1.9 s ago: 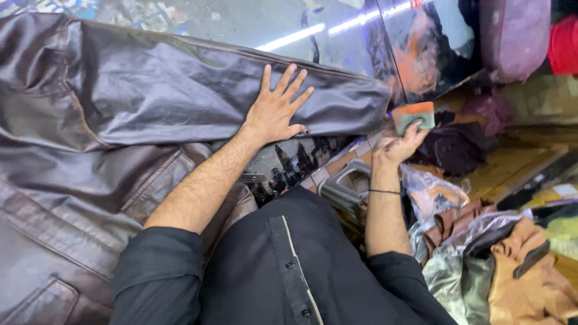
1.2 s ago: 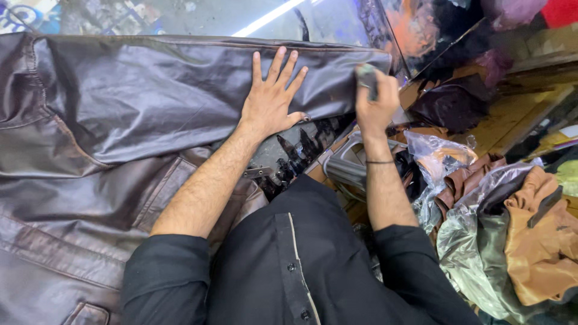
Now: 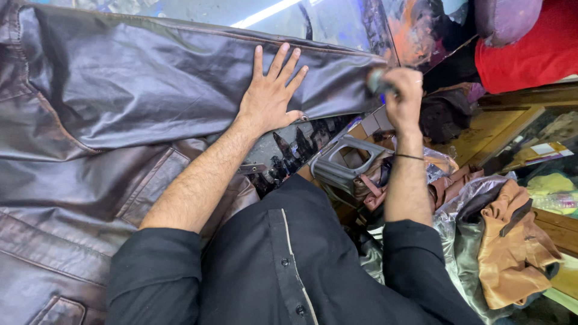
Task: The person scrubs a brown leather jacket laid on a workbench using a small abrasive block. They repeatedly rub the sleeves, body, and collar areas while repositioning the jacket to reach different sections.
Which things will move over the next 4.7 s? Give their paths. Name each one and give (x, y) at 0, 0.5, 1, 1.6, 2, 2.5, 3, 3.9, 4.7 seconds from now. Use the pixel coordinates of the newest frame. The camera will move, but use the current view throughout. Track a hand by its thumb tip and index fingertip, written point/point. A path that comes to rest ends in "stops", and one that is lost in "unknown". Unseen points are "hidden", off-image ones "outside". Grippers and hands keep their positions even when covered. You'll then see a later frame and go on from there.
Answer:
brown leather jacket: (86, 162) (79, 154) (57, 175) (84, 163) (78, 159) (80, 165) (69, 173) outside outside
green and orange sponge block: (379, 81) (353, 123) (377, 89) (346, 79) (360, 57) (343, 73) (321, 60) (186, 88) (221, 53)
left hand: (303, 118)/(305, 68) (300, 118)/(303, 67) (268, 129)/(276, 84) (267, 115)/(270, 65) (267, 115)/(267, 64) (267, 115)/(266, 64) (252, 104)/(256, 65) (44, 78)/outside (9, 103)/outside
right hand: (392, 92)/(390, 79) (360, 129)/(358, 116) (378, 88)/(391, 78) (335, 83)/(343, 73) (346, 59)/(357, 48) (344, 80)/(349, 68) (321, 72)/(319, 55) (200, 92)/(188, 77) (211, 64)/(209, 42)

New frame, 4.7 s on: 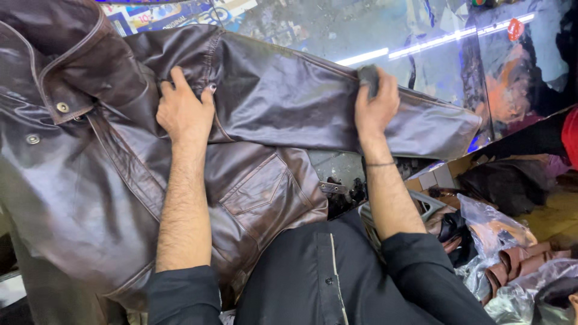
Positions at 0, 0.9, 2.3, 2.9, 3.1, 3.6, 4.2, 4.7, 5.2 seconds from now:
brown leather jacket: (158, 158) (120, 165) (118, 156) (122, 158) (122, 159) (119, 165) (119, 158) (117, 158) (113, 156)
green and orange sponge block: (368, 79) (246, 90) (223, 33) (257, 55) (215, 90) (190, 90) (227, 117) (184, 64) (207, 95)
left hand: (209, 89)/(177, 71) (164, 84)/(156, 64) (161, 85)/(139, 61) (167, 89)/(135, 62) (165, 87)/(136, 64) (166, 89)/(136, 64) (172, 92)/(161, 66) (163, 91)/(157, 66) (161, 91)/(149, 57)
right hand: (356, 87)/(363, 70) (262, 91)/(258, 72) (237, 53)/(219, 31) (256, 68)/(251, 46) (234, 96)/(217, 78) (219, 93)/(197, 88) (248, 104)/(229, 104) (208, 77)/(184, 81) (233, 81)/(212, 84)

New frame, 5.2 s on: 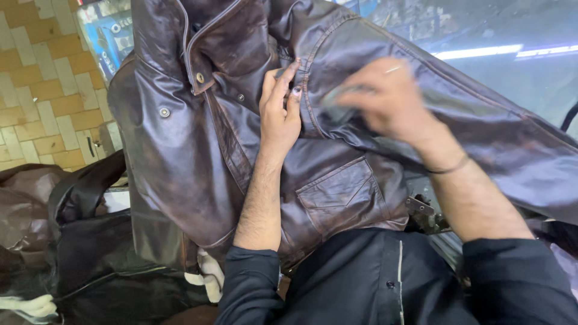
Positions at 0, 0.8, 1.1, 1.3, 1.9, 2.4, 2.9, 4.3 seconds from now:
brown leather jacket: (246, 144) (246, 145) (247, 142) (250, 146) (275, 145) (288, 139) (282, 139) (313, 135)
green and orange sponge block: (338, 104) (327, 109) (428, 70) (435, 101) (436, 138) (444, 160) (494, 86) (546, 191)
left hand: (295, 92)/(297, 61) (292, 95)/(292, 66) (309, 104)/(295, 70) (327, 124)/(296, 84) (333, 130)/(317, 112) (402, 148)/(388, 115) (395, 148)/(377, 114) (391, 145)/(374, 114)
right hand: (368, 95)/(347, 95) (354, 105)/(330, 101) (440, 85)/(429, 65) (434, 111)/(442, 90) (449, 144)/(434, 138) (469, 166)/(471, 150) (477, 106)/(486, 88) (558, 205)/(577, 191)

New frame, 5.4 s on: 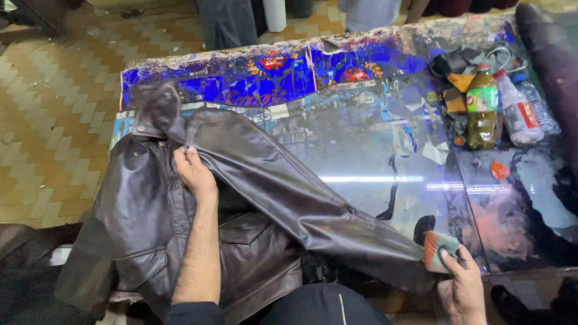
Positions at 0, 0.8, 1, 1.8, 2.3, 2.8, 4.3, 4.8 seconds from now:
brown leather jacket: (203, 208) (217, 168) (224, 167) (217, 171) (215, 181) (217, 202) (235, 209) (229, 214)
green and orange sponge block: (441, 252) (452, 160) (455, 151) (453, 147) (466, 148) (473, 151) (427, 223) (403, 245)
left hand: (192, 149)/(194, 150) (311, 151)/(321, 153) (297, 145)/(306, 147) (249, 112)/(253, 111) (257, 120)/(252, 118) (300, 158)/(277, 153) (391, 228)/(409, 203) (388, 232)/(408, 202)
right hand: (445, 253)/(444, 241) (457, 157)/(455, 146) (459, 150)/(455, 141) (455, 145)/(446, 141) (462, 147)/(461, 140) (473, 151)/(479, 141) (423, 229)/(425, 217) (409, 247)/(403, 231)

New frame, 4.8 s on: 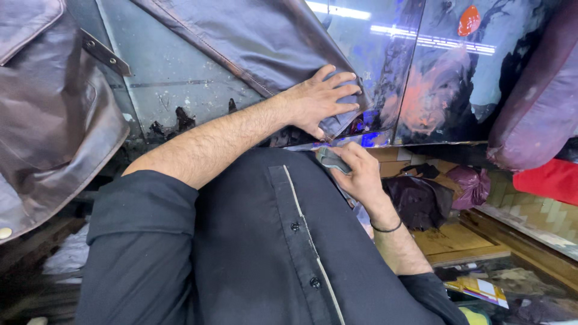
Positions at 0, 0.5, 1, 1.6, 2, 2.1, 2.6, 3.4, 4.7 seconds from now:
brown leather jacket: (63, 72) (65, 73) (76, 52) outside outside outside outside (62, 63) outside
green and orange sponge block: (331, 160) (341, 149) (357, 146) (482, 54) (489, 72) (475, 86) (447, 102) (463, 100) (441, 82)
left hand: (319, 137)/(355, 106) (320, 136)/(356, 105) (326, 139)/(360, 106) (337, 130)/(361, 108) (339, 131)/(362, 109) (338, 131)/(360, 109) (339, 130)/(360, 108) (482, 294)/(480, 277) (311, 124)/(343, 95)
right hand: (336, 162)/(336, 144) (343, 157)/(343, 141) (362, 149)/(367, 134) (484, 58)/(498, 49) (496, 72)/(494, 64) (487, 86)/(483, 78) (456, 102)/(464, 95) (463, 102)/(467, 91) (442, 92)/(443, 80)

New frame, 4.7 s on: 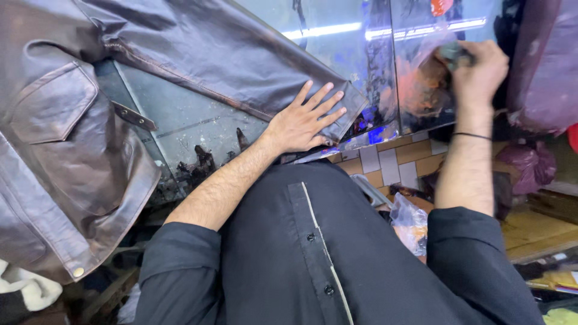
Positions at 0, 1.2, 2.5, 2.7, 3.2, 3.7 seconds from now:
brown leather jacket: (77, 90) (12, 23) outside (11, 33) (5, 31) outside
green and orange sponge block: (452, 57) (365, 115) (312, 95) (313, 103) (326, 117) (255, 89)
left hand: (327, 144)/(345, 109) (239, 95)/(264, 59) (215, 77)/(219, 33) (212, 77)/(219, 32) (212, 76)/(222, 29) (211, 75)/(221, 26)
right hand: (460, 66)/(454, 55) (368, 112)/(381, 101) (319, 92)/(326, 90) (314, 110)/(321, 97) (310, 111)/(320, 103) (250, 88)/(266, 92)

